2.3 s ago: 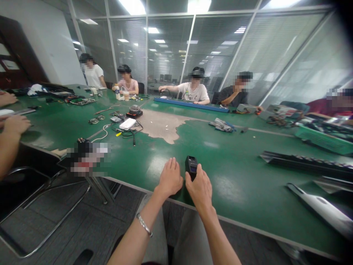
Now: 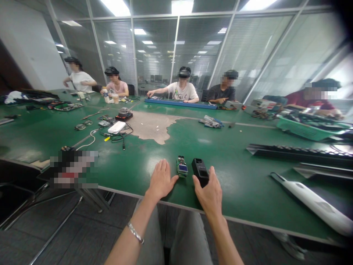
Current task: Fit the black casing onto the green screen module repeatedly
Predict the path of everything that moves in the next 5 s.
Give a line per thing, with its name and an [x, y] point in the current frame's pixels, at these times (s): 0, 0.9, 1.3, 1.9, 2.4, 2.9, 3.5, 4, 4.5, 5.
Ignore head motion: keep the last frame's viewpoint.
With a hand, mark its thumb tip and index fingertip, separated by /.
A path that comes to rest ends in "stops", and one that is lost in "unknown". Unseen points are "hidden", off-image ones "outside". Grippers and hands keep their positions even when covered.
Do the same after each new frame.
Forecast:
black plastic casing: [200, 170] [184, 159] [183, 162] [183, 165] [201, 159] [201, 167] [199, 167] [199, 167] [188, 158] [182, 160]
left hand: [178, 176]/[170, 163] [171, 174]/[168, 162] [171, 174]/[169, 162] [171, 174]/[170, 161] [176, 175]/[171, 162] [180, 177]/[170, 162] [179, 176]/[170, 161] [178, 175]/[170, 162] [175, 174]/[170, 162] unknown
right hand: [196, 176]/[213, 167] [183, 165]/[193, 155] [181, 169]/[191, 157] [179, 171]/[194, 159] [199, 165]/[214, 155] [199, 174]/[212, 164] [196, 174]/[210, 164] [199, 173]/[208, 164] [186, 163]/[196, 153] [180, 166]/[189, 155]

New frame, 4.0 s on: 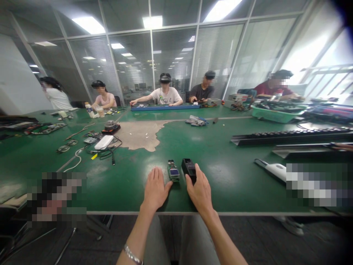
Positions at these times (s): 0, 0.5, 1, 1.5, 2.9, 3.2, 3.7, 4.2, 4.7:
black plastic casing: [189, 169] [176, 163] [172, 166] [172, 169] [194, 169] [194, 169] [194, 169] [194, 168] [176, 162]
right hand: [189, 175]/[197, 164] [175, 168]/[183, 156] [170, 172]/[177, 159] [170, 178]/[177, 165] [192, 174]/[206, 164] [193, 175]/[207, 164] [192, 176]/[208, 165] [193, 173]/[209, 163] [175, 167]/[190, 154]

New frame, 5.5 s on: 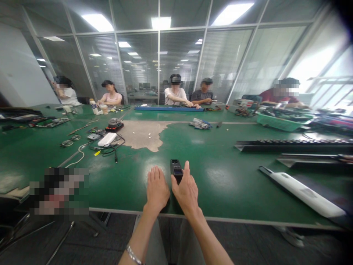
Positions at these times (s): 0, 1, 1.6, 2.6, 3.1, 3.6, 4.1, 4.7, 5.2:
black plastic casing: [176, 170] [177, 169] [194, 171] [184, 166] [178, 166] [177, 171] [177, 171] [184, 163] [198, 171]
left hand: [163, 181]/[161, 169] [165, 182]/[162, 171] [171, 182]/[167, 172] [171, 183]/[167, 172] [171, 183]/[167, 172] [171, 182]/[167, 172] [170, 183]/[167, 172] [171, 182]/[169, 172] [179, 186]/[167, 172]
right hand: [176, 176]/[188, 162] [175, 173]/[190, 160] [192, 175]/[205, 168] [183, 172]/[196, 162] [176, 172]/[186, 160] [176, 177]/[187, 166] [173, 177]/[188, 165] [181, 169]/[196, 159] [197, 176]/[212, 168]

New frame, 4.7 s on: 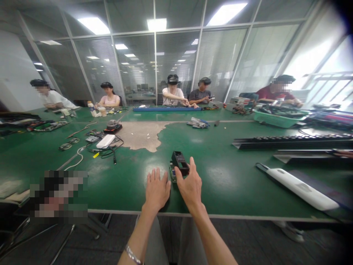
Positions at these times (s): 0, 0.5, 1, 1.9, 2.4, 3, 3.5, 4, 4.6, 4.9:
black plastic casing: [180, 162] [195, 170] [196, 171] [187, 166] [176, 165] [174, 170] [174, 171] [181, 161] [198, 171] [197, 171]
left hand: [169, 182]/[167, 172] [176, 185]/[165, 172] [173, 182]/[162, 170] [172, 183]/[162, 171] [170, 183]/[162, 171] [169, 183]/[161, 171] stops
right hand: [178, 168]/[192, 158] [194, 174]/[209, 166] [193, 178]/[209, 168] [188, 172]/[205, 162] [175, 170]/[188, 157] [173, 176]/[186, 163] [171, 177]/[186, 164] [180, 167]/[195, 156] [197, 176]/[213, 167] [195, 177]/[213, 168]

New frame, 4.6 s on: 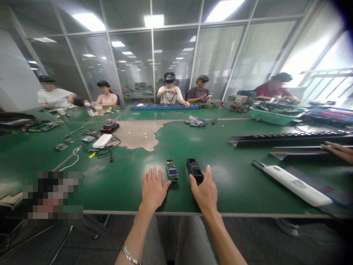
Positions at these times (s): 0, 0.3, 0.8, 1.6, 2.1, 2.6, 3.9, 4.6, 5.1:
black plastic casing: [195, 170] [194, 169] [193, 169] [171, 165] [170, 169] [171, 169] [193, 169] [193, 170] [177, 165]
right hand: [193, 175]/[209, 165] [192, 176]/[209, 166] [191, 174]/[208, 164] [170, 170]/[183, 157] [170, 176]/[181, 163] [168, 177]/[182, 163] [191, 173]/[205, 163] [191, 175]/[205, 165] [178, 171]/[192, 159]

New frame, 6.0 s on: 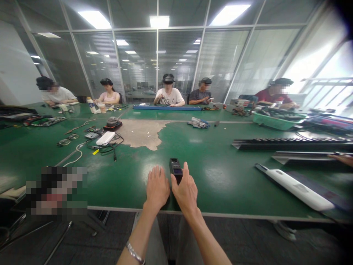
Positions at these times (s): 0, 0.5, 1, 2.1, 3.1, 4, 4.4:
black plastic casing: [175, 169] [177, 169] [177, 166] [201, 169] [191, 165] [175, 167] [177, 168]
left hand: [166, 179]/[163, 168] [167, 179]/[164, 168] [169, 180]/[165, 169] [175, 180]/[164, 168] [170, 179]/[164, 169] [163, 179]/[162, 167] [165, 179]/[164, 168]
right hand: [175, 175]/[186, 163] [174, 177]/[187, 166] [176, 171]/[189, 159] [198, 175]/[214, 166] [191, 172]/[205, 161] [175, 173]/[188, 160] [173, 175]/[188, 163]

